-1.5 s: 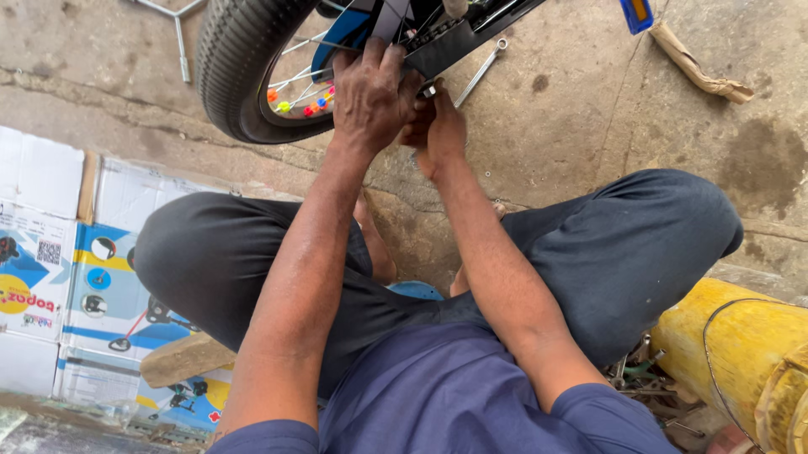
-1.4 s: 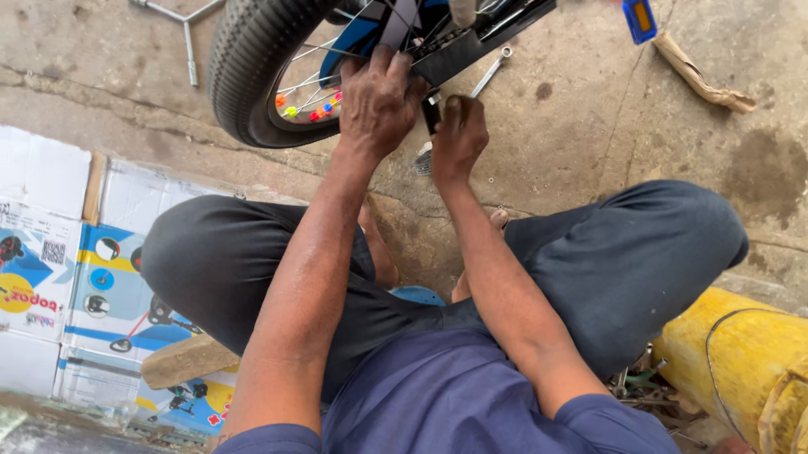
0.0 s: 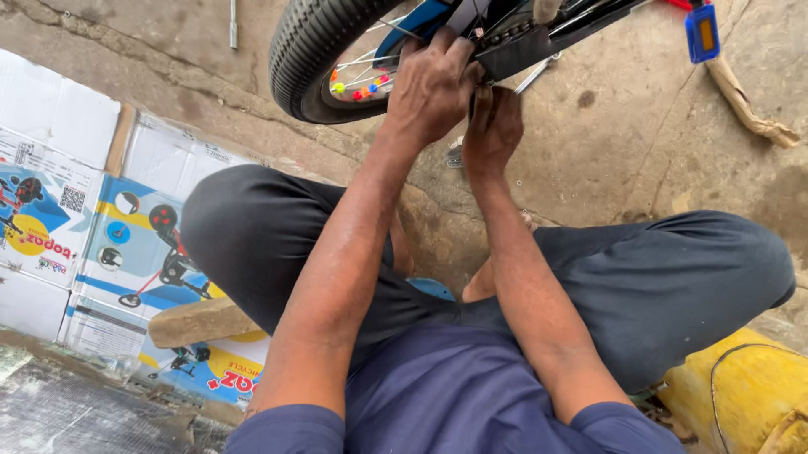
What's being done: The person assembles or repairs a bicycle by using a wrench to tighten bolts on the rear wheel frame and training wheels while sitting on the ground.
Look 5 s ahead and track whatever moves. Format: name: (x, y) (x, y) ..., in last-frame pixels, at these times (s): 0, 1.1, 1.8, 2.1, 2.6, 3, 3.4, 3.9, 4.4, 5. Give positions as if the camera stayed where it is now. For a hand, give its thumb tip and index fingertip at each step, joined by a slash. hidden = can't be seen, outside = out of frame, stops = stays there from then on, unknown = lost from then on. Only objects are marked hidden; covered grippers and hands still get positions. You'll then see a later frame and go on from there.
black and blue child's bicycle: (473, 32) (473, 32) (473, 32) (473, 32) (473, 32) (473, 32) (511, 38) outside (490, 20) (491, 29)
long silver ring wrench: (533, 77) (533, 77) (533, 77) (533, 77) (533, 77) (533, 77) (533, 77) (502, 128) (610, 85) (532, 105)
left hand: (477, 66)/(465, 57) (483, 68)/(482, 56) (467, 77)/(484, 48) (470, 74)/(486, 46) (469, 84)/(481, 53) (458, 85)/(465, 63) (458, 87)/(467, 69) (452, 94)/(460, 41) (440, 84)/(457, 36) (468, 112)/(451, 40)
right hand: (490, 90)/(483, 95) (502, 92)/(490, 95) (507, 95)/(499, 91) (518, 86)/(491, 103) (507, 88)/(491, 93) (510, 95)/(496, 103) (506, 105)/(497, 105) (514, 99)/(520, 106) (601, 76)/(590, 73) (519, 93)/(508, 86)

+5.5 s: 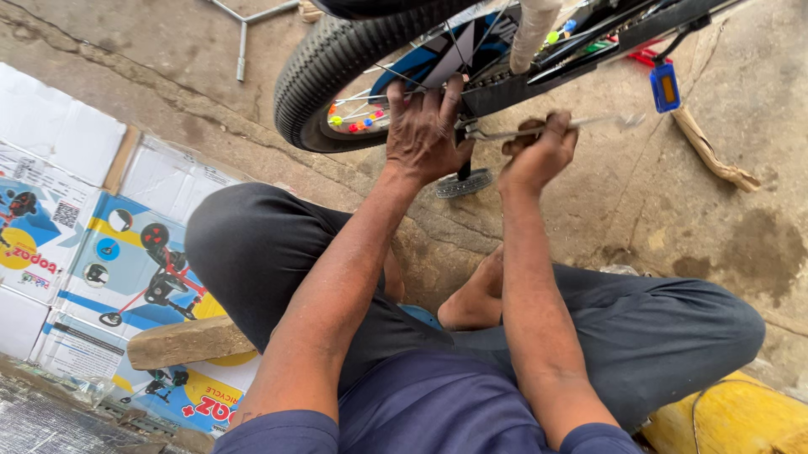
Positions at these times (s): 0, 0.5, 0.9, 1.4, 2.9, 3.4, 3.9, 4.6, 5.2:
black and blue child's bicycle: (492, 57) (519, 30) outside (527, 8) outside (504, 11) (496, 46) (495, 13) (507, 21)
long silver ring wrench: (553, 127) (531, 132) (604, 94) (545, 108) (550, 96) (511, 112) (556, 132) (471, 140) (564, 136)
left hand: (467, 141)/(454, 72) (481, 133)/(470, 116) (484, 130)/(498, 70) outside outside unknown
right hand: (565, 113)/(546, 118) (540, 119)/(529, 124) (561, 95)/(549, 100) (535, 104)/(527, 107) (532, 93)/(534, 77) (495, 114)/(511, 118) (485, 140)/(503, 140) (464, 144)/(468, 134) (489, 163)/(518, 154)

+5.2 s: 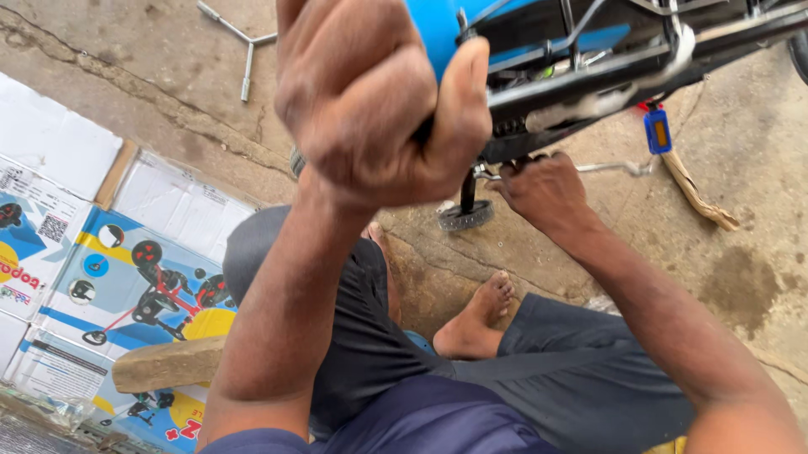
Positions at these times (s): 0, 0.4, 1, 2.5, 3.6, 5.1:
black and blue child's bicycle: (568, 76) (586, 5) (589, 1) (567, 79) (558, 84) (559, 68)
long silver ring wrench: (568, 170) (583, 181) hidden (551, 162) (547, 156) (558, 158)
left hand: (470, 41)/(410, 105) (452, 77)/(405, 118) (421, 66)/(377, 109) (448, 100)/(401, 91) (467, 90)/(414, 66) (458, 91)/(410, 44)
right hand: (494, 192)/(521, 185) (494, 186)/(509, 166) (463, 168)/(472, 162) (496, 167)/(515, 151) (495, 174)/(520, 164) (492, 169)/(503, 134)

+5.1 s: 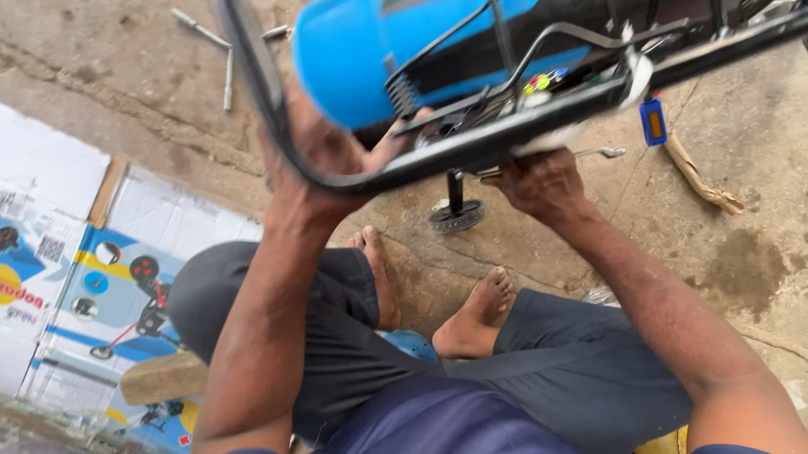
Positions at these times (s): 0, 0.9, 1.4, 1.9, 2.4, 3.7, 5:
black and blue child's bicycle: (530, 88) (526, 95) (543, 60) (532, 52) (541, 54) (510, 66) (537, 85)
long silver ring wrench: (549, 161) (545, 169) (554, 170) (512, 174) (481, 178) hidden (538, 159)
left hand: (424, 119)/(369, 71) (424, 112)/(365, 91) (439, 113)/(367, 112) (412, 131)/(358, 74) (426, 104)/(356, 67) (394, 122)/(327, 115) (416, 124)/(357, 117)
right hand: (481, 175)/(490, 139) (485, 183)/(522, 184) (529, 177)/(553, 186) (520, 136)/(517, 130) (484, 196)/(472, 184) (446, 148)/(450, 144) (539, 159)/(559, 165)

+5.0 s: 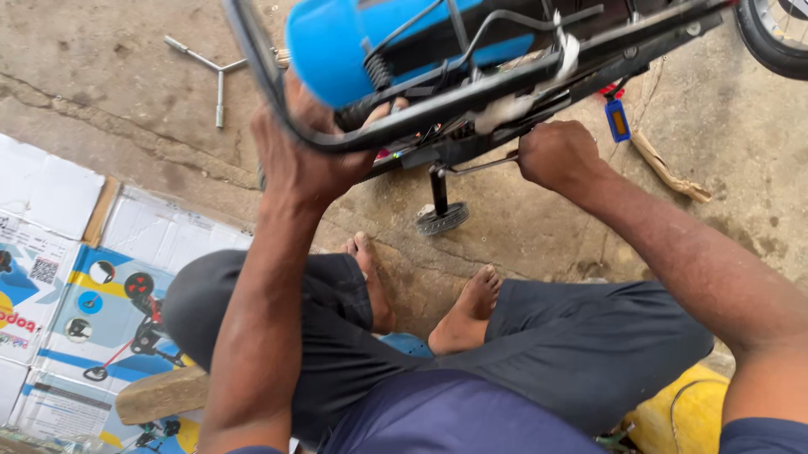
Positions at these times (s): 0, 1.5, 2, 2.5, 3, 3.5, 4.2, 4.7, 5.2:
black and blue child's bicycle: (505, 76) (484, 70) (457, 95) (498, 82) (496, 79) (462, 69) (483, 78) (490, 73) (452, 81)
long silver ring wrench: (518, 156) (519, 149) (505, 168) (491, 185) (507, 157) (490, 168) (468, 181) (501, 155) hidden
left hand: (398, 117)/(343, 116) (379, 113)/(331, 122) (339, 149)/(329, 127) (385, 101)/(331, 91) (389, 101)/(337, 80) (350, 131)/(305, 105) (379, 107)/(323, 90) (379, 106)/(330, 103) (341, 144)/(293, 128)
right hand: (518, 156)/(537, 160) (525, 150)/(541, 157) (438, 155)/(437, 149) (474, 192)/(459, 190) (476, 162)/(496, 180) (511, 156)/(514, 156) (457, 190)/(458, 186) (500, 160)/(520, 164) (488, 151)/(492, 152)

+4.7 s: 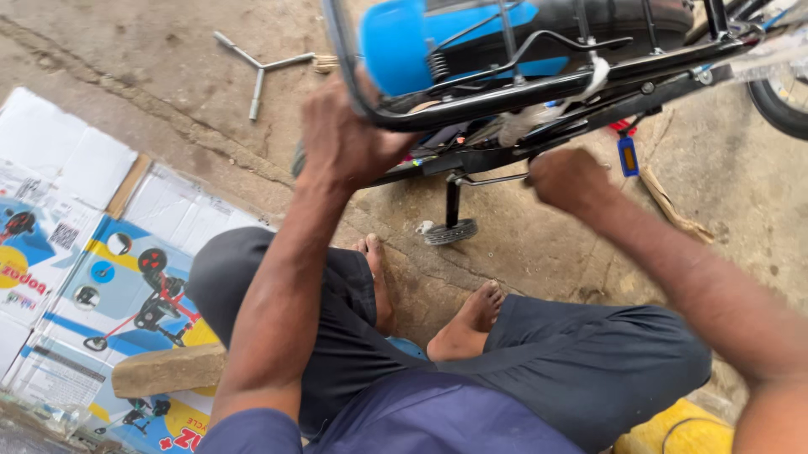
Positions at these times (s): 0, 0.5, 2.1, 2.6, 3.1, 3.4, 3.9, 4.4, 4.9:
black and blue child's bicycle: (543, 88) (506, 91) hidden hidden hidden (585, 32) (586, 68) (560, 71) (546, 41)
long silver ring wrench: (530, 175) hidden (464, 202) (454, 192) (459, 189) (455, 184) stops
left hand: (433, 107)/(384, 101) (396, 137)/(350, 118) unknown
right hand: (528, 180)/(548, 185) (516, 171)/(520, 173) (442, 199)/(441, 187) (435, 189)/(439, 178) (448, 195)/(461, 200) (449, 185)/(466, 192) (451, 182)/(465, 186) (456, 177)/(467, 183) (456, 178)/(449, 173)

